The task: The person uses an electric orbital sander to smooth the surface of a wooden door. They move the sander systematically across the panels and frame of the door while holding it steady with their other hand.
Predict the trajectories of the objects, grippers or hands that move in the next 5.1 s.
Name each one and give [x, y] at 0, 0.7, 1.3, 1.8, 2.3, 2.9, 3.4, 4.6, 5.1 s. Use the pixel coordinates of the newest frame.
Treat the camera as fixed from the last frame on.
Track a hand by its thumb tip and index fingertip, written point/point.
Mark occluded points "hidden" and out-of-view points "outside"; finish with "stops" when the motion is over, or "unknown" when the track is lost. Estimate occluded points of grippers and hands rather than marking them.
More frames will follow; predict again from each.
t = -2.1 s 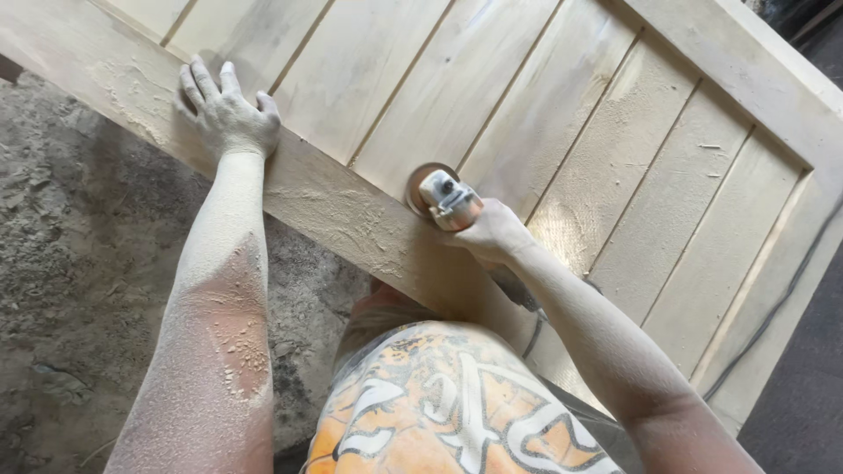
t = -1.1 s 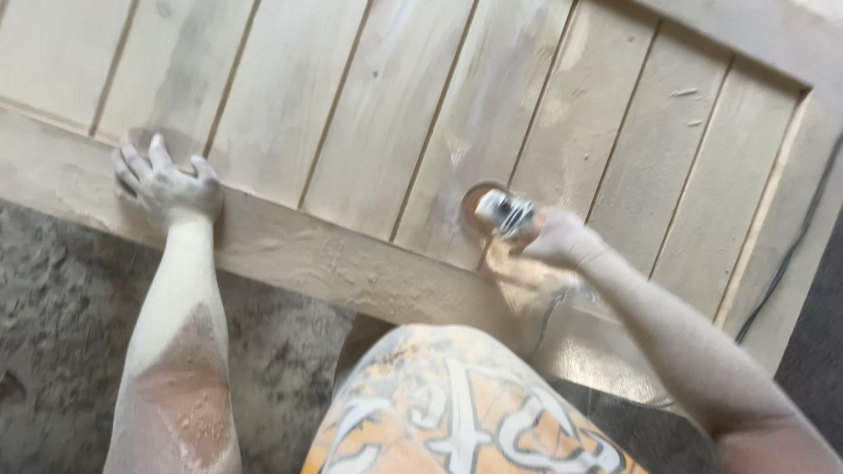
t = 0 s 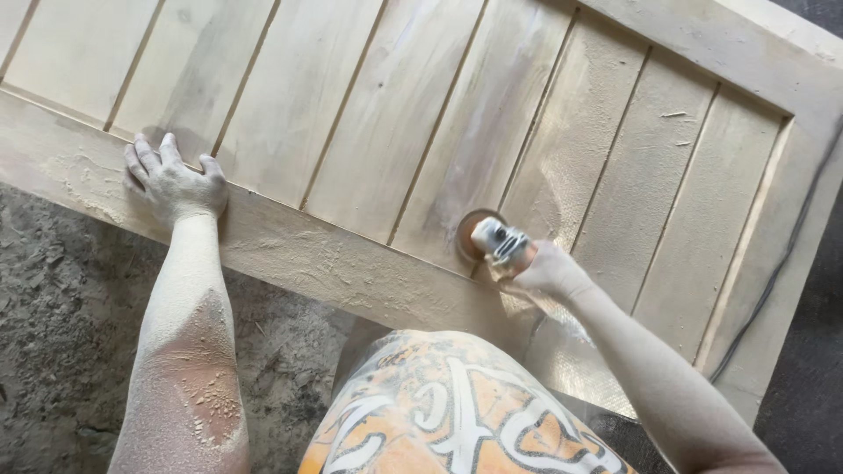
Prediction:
orange and silver electric sander: [508, 252] [427, 233] [520, 273] [423, 234] [534, 200] [600, 48] [508, 4] [488, 220] [551, 65]
right hand: [495, 283]/[501, 263] [420, 264]/[438, 247] [509, 302]/[510, 277] [416, 262]/[435, 245] [521, 230]/[528, 213] [574, 63]/[589, 52] [469, 8]/outside [486, 256]/[483, 237] [524, 74]/[537, 54]

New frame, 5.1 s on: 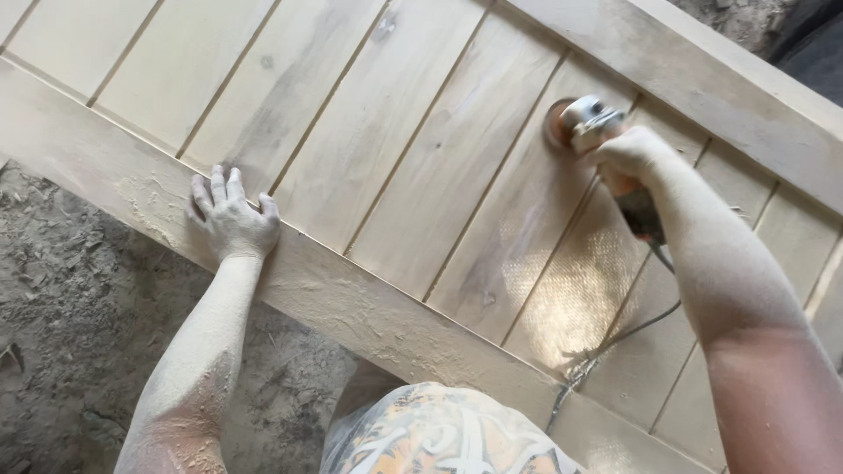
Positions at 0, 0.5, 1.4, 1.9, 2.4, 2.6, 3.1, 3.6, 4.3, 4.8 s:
orange and silver electric sander: [610, 154] [583, 135] [585, 155] [650, 140] [550, 292] [544, 316] [640, 168] [616, 228] [536, 263] [510, 309]
right hand: [582, 159]/[596, 140] [554, 146]/[566, 132] [558, 180]/[577, 161] [620, 142]/[644, 117] [543, 327]/[546, 306] [544, 342]/[544, 315] [614, 180]/[623, 164] [589, 242]/[592, 229] [518, 294]/[519, 266] [489, 334]/[505, 310]

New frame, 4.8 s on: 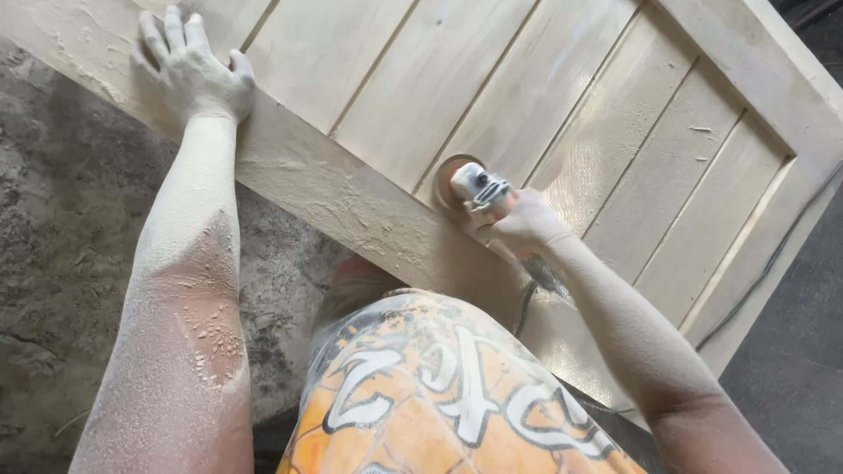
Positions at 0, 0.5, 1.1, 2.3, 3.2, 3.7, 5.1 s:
orange and silver electric sander: [498, 205] [516, 161] [559, 160] [512, 197] [627, 8] [506, 171] [553, 159]
left hand: [228, 61]/[194, 22] [227, 54]/[192, 15] [231, 52]/[195, 17] [230, 59]/[196, 22] [234, 39]/outside [237, 43]/[200, 6] [229, 49]/[195, 15]
right hand: [477, 228]/[492, 210] [493, 176]/[505, 165] [543, 188]/[550, 174] [512, 231]/[513, 205] [590, 5]/outside [514, 202]/[509, 181] [546, 195]/[541, 178]

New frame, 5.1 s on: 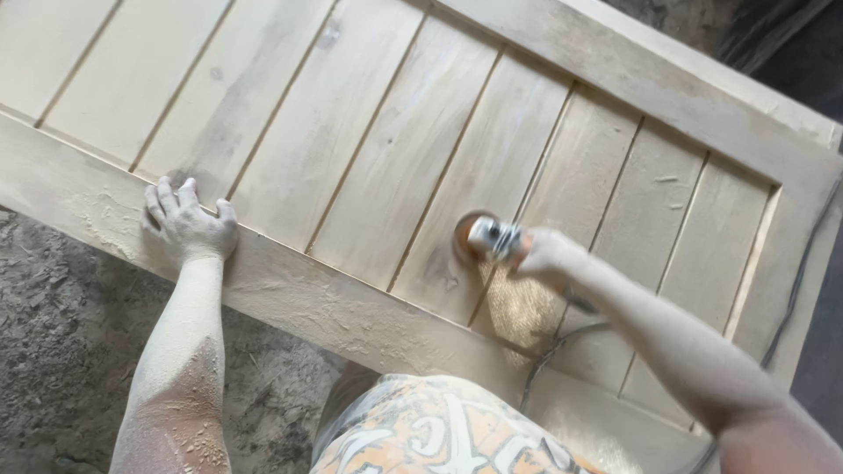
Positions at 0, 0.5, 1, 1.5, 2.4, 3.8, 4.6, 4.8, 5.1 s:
orange and silver electric sander: [511, 245] [585, 135] [584, 135] [522, 229] [563, 117] [549, 89] [447, 276] [490, 203] [533, 105]
left hand: [216, 204]/[190, 183] [219, 202]/[191, 183] [218, 204]/[191, 185] [218, 204]/[190, 182] [249, 215]/[234, 180] [289, 214]/[281, 176] stops
right hand: [510, 280]/[505, 263] [559, 147]/[574, 130] [558, 147]/[570, 131] [513, 259]/[520, 239] [537, 115]/[556, 101] [528, 104]/[551, 94] [449, 309]/[451, 281] [475, 230]/[485, 214] [511, 121]/[521, 101]

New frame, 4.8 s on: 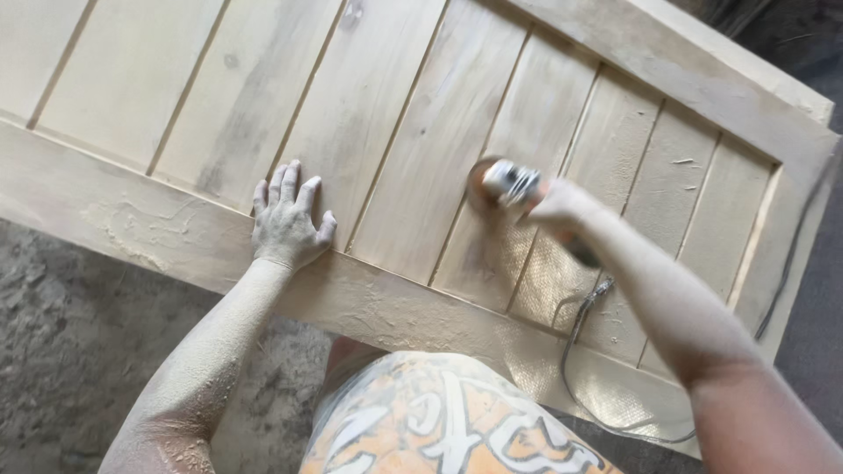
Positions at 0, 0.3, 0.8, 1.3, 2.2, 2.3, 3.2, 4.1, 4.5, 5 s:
orange and silver electric sander: [529, 198] [572, 96] [597, 143] [510, 275] [598, 161] [584, 194] [605, 122] [499, 277] [560, 124] [630, 133]
right hand: [517, 225]/[522, 207] [551, 114]/[558, 91] [572, 152]/[576, 144] [504, 306]/[490, 276] [575, 172]/[581, 151] [567, 210]/[571, 197] [582, 134]/[591, 117] [501, 315]/[503, 287] [539, 141]/[548, 129] [606, 124]/[615, 115]

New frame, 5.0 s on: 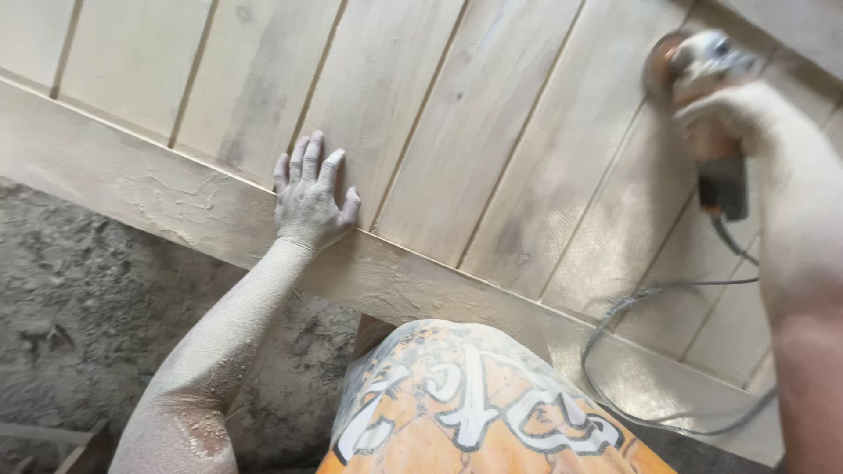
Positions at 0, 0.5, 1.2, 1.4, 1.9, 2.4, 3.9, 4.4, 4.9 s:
orange and silver electric sander: [711, 112] [520, 256] [619, 16] [620, 80] [468, 218] [555, 6] [590, 19] [456, 220] [538, 203]
left hand: [349, 191]/[336, 148] [349, 198]/[336, 156] [348, 194]/[336, 152] [345, 196]/[333, 156] [344, 195]/[332, 152] [346, 195]/[333, 155] [343, 194]/[331, 153] [334, 179]/[319, 154] [336, 182]/[317, 157]
right hand: [681, 101]/[695, 87] [518, 286]/[519, 259] [584, 26]/[594, 3] [588, 88]/[612, 64] [468, 251]/[464, 222] [526, 27]/[538, 10] [558, 31]/[566, 14] [444, 256]/[452, 222] [514, 227]/[535, 213]

